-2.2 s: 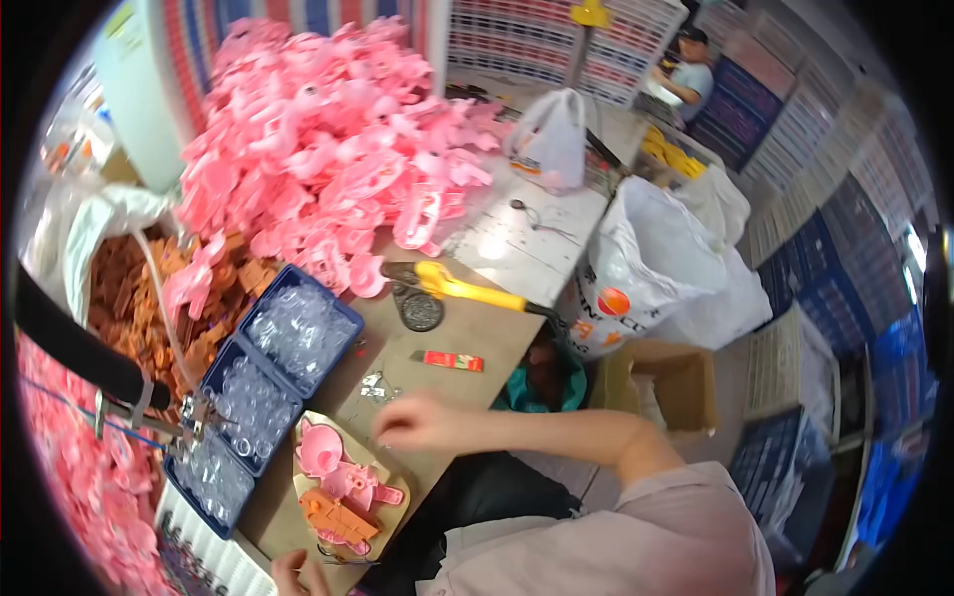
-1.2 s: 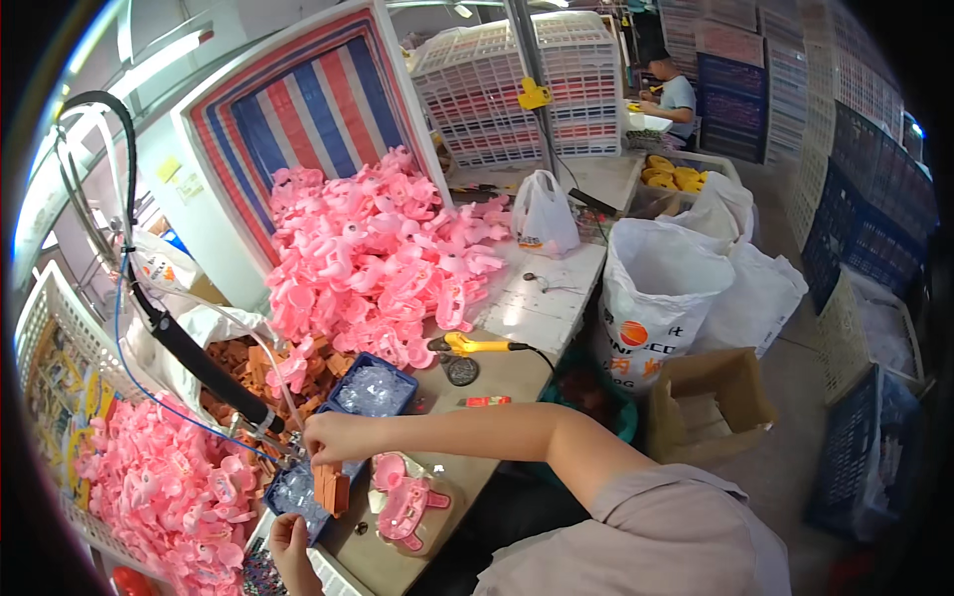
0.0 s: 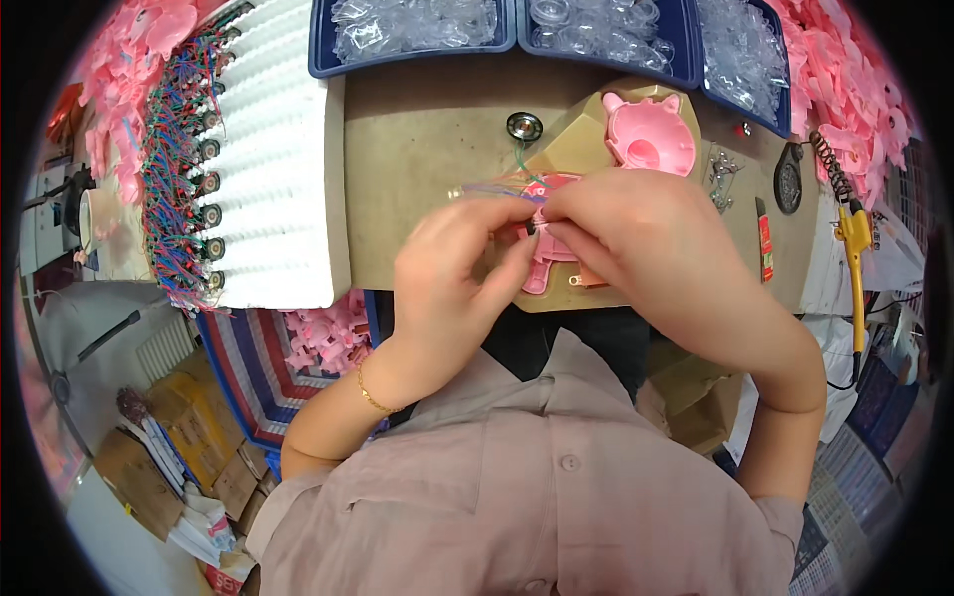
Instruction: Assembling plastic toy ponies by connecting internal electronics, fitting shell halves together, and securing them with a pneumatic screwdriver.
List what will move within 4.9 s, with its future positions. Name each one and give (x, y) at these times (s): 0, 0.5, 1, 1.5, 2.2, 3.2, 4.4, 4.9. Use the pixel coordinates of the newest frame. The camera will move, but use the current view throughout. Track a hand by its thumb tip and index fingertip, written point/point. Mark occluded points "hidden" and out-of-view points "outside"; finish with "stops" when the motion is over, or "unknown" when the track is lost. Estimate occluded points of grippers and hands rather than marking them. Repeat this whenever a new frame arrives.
orange plastic gearbox: (592, 276) (592, 276) (592, 276) (592, 276) (592, 276) (577, 260) (589, 292) (589, 292)
wire harness with speaker and LEDs: (525, 186) (521, 183) (525, 192) (592, 175) (586, 154) hidden (604, 181) (566, 204)
left hand: (525, 245)/(521, 204) (501, 262)/(520, 221) (483, 280)/(519, 220) (451, 325)/(460, 290) (437, 374)/(430, 368) (512, 118)/(519, 123) (622, 193)/(621, 153) (567, 167)/(578, 144)
right hand: (574, 236)/(568, 218) (560, 226)/(569, 216) (542, 218)/(534, 154) (621, 163)/(579, 110) (622, 126)/(621, 115) (596, 247)/(610, 238) (675, 268)/(673, 248) (602, 213)/(602, 204)

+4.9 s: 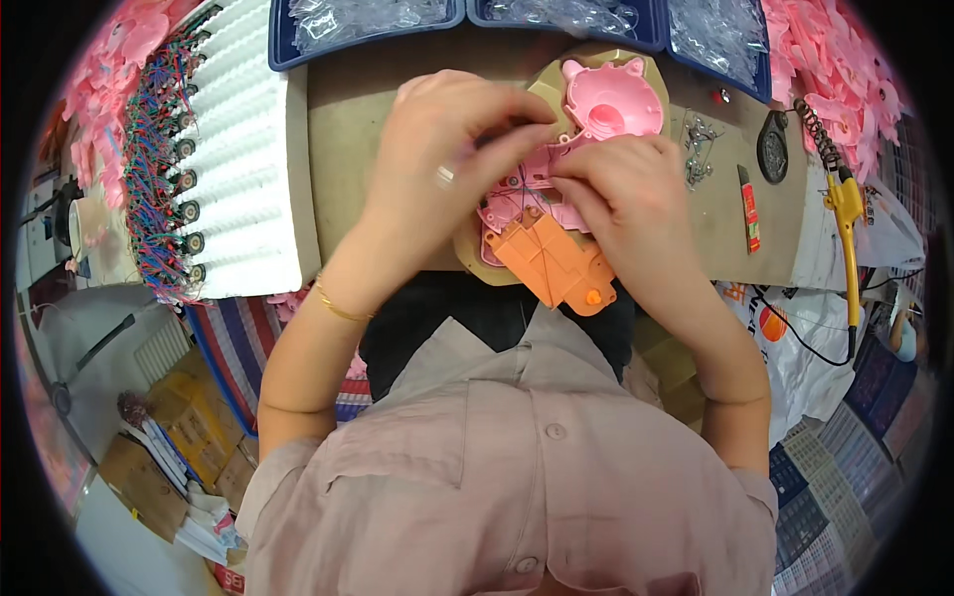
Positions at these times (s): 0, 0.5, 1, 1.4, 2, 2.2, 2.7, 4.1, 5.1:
orange plastic gearbox: (553, 264) (553, 264) (553, 264) (553, 264) (557, 260) (572, 266) (558, 210) hidden (605, 173)
wire harness with speaker and LEDs: (528, 176) (531, 151) (541, 152) (528, 146) (526, 142) (497, 145) (492, 110) stops
left hand: (524, 138)/(534, 114) (549, 151)/(543, 129) (558, 146)/(554, 124) (556, 151)/(553, 128) (544, 149)/(533, 118) (527, 147)/(522, 120) (473, 251)/(493, 218) (527, 213)/(539, 180) (533, 198)/(564, 155)
right hand: (566, 183)/(566, 174) (571, 198)/(565, 175) (573, 196)/(567, 176) (576, 183)/(575, 171) (579, 299)/(597, 242) (597, 312)/(598, 226) (605, 238)/(575, 164) (544, 131)/(554, 116) (657, 221)/(674, 179)

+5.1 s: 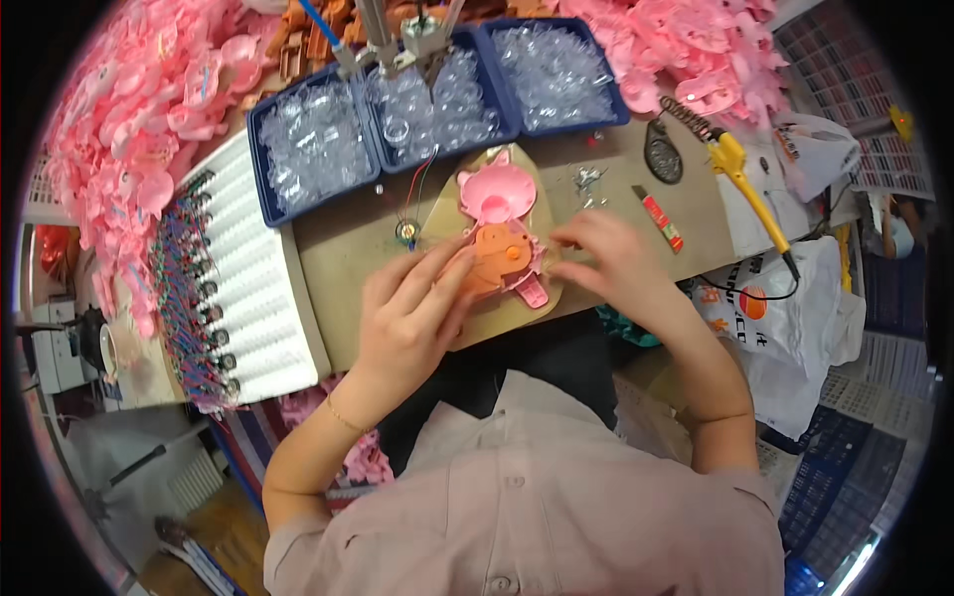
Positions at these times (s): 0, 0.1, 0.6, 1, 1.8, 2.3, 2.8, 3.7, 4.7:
orange plastic gearbox: (496, 255) (491, 267) (469, 278) (478, 269) stops
wire harness with speaker and LEDs: (413, 226) (413, 226) (417, 255) (417, 241) (469, 234) (462, 242) (467, 241) (473, 247) (462, 245)
left hand: (452, 290)/(458, 255) (458, 305)/(463, 271) (428, 254)/(416, 241) (427, 254)/(427, 243) (445, 254)/(448, 248) (449, 264)/(449, 253) (455, 270)/(459, 256) (451, 275)/(458, 258) (444, 257)/(450, 252)
right hand: (555, 272)/(557, 235) (533, 285)/(535, 240) (520, 274)/(509, 254) (502, 361)/(480, 351) (509, 223)/(510, 226) (505, 209)/(490, 192) (711, 81)/(686, 77) (491, 211)/(504, 205) (499, 214)/(502, 207)

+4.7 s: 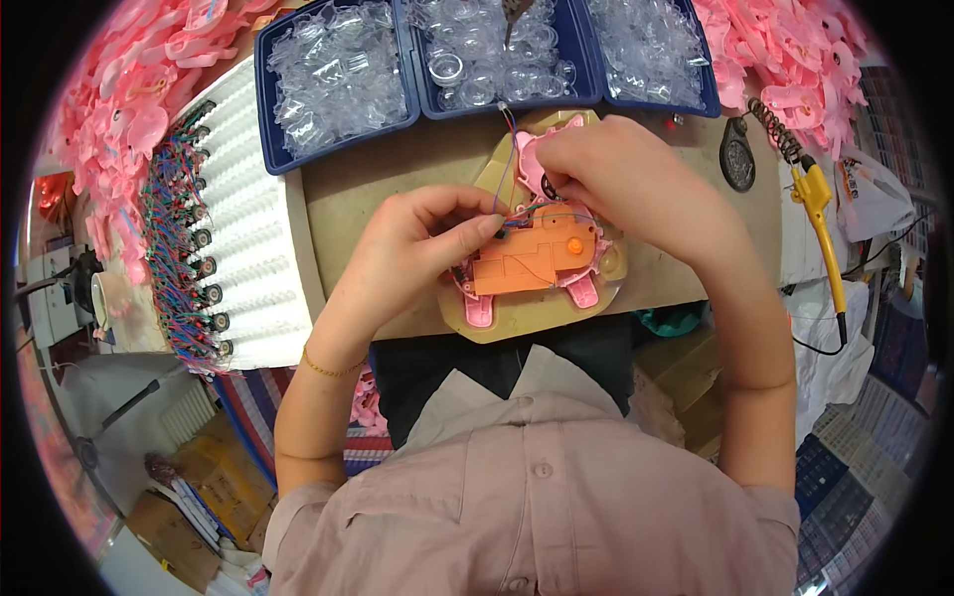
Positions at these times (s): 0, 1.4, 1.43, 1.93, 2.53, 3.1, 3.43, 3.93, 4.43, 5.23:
wire harness with speaker and LEDs: (519, 213) (531, 243) (530, 244) (549, 221) (526, 247) (520, 251) stops
left hand: (493, 223)/(498, 216) (494, 283)/(504, 251) (491, 279)/(502, 247) (535, 299)/(561, 265) (518, 306)/(546, 276) (522, 308)/(549, 276) (528, 310)/(557, 276) (526, 315)/(543, 281) (527, 323)/(540, 290) (156, 93)/(148, 89)
right hand: (565, 180)/(570, 173) (618, 279)/(614, 277) (621, 262)/(616, 265) (631, 271)/(634, 266) (622, 295)/(625, 281) (609, 247)/(601, 229) (605, 252)/(602, 240) (603, 268)/(599, 249) (604, 252)/(615, 236) (599, 93)/(590, 75)

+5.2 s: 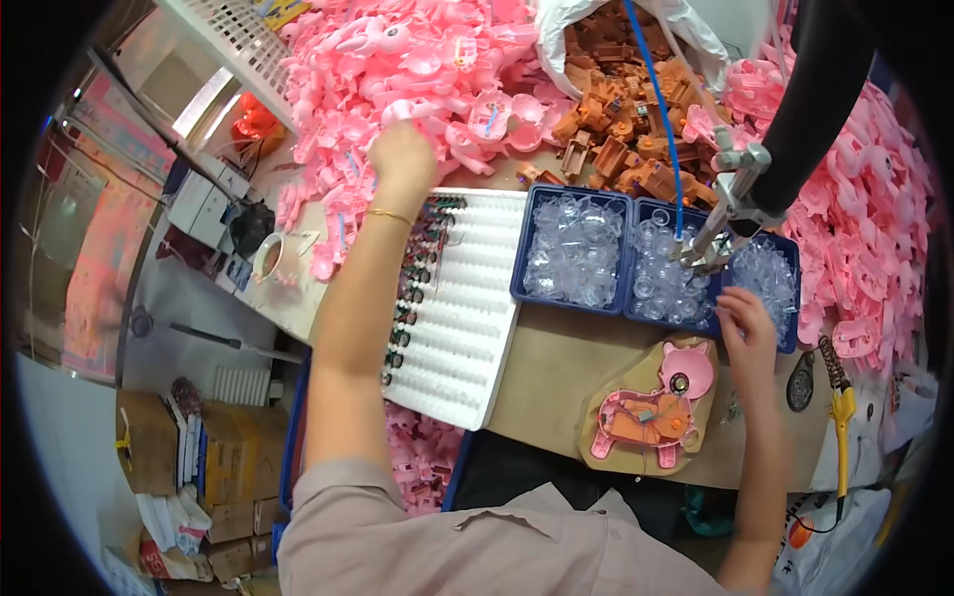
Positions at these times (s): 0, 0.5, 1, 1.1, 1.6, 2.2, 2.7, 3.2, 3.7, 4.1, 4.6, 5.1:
wire harness with speaker and LEDs: (650, 416) (650, 416) (650, 416) (650, 416) (650, 416) (650, 416) (649, 412) (635, 418) (632, 418) (647, 410) (634, 405) (646, 403)
pink pony shell half with eye and leg linkage: (413, 119) (372, 126) (356, 186) (354, 196) (577, 412) (546, 369) (614, 385) (628, 387) (633, 391) (641, 385) (678, 404) (684, 399)
small clear plastic cap: hidden (736, 404) (689, 424) (690, 422) (690, 422) (690, 422) (690, 422) (690, 422) (690, 422) (690, 422) hidden hidden
left hand: (424, 153)/(415, 142) (365, 146)/(364, 126) (324, 207)/(330, 185) (319, 210)/(326, 192) (490, 403)/(563, 423) (537, 405)/(550, 345) (614, 407)/(616, 383) (621, 430)/(617, 402) (627, 432)/(624, 406) (605, 428)/(618, 392) (609, 426)/(624, 422) (623, 443)/(644, 416)
right hand: (720, 318)/(718, 304) (730, 413)/(741, 380) (680, 446)/(694, 423) (682, 446)/(694, 423) (647, 432)/(640, 370) (662, 466)/(651, 448) (652, 454)/(653, 445) (642, 431)/(646, 416) (641, 430)/(649, 423) (713, 410)/(714, 393) (676, 426)/(666, 369) (675, 422)/(666, 374)

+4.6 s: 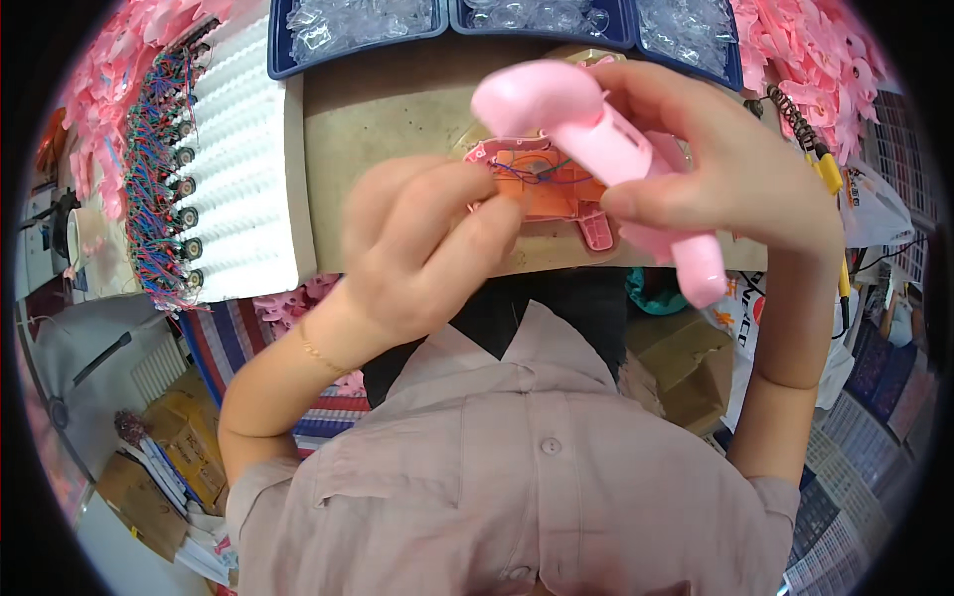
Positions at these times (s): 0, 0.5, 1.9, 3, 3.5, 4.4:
wire harness with speaker and LEDs: (529, 171) (548, 168) hidden hidden hidden hidden
pink pony shell half with eye and leg linkage: (611, 156) (620, 148) (546, 175) (585, 156) (586, 145) (593, 151)
left hand: (495, 219)/(519, 205) (531, 239)/(552, 188) (463, 229)/(461, 190) (551, 230)/(585, 141) (550, 197)/(572, 137) (566, 217)/(591, 131)
right hand: (622, 196)/(569, 103) (619, 188)/(570, 116) (595, 208)/(522, 134) (625, 226)/(631, 187) (569, 53)/(570, 58) (743, 3)/(726, 48)

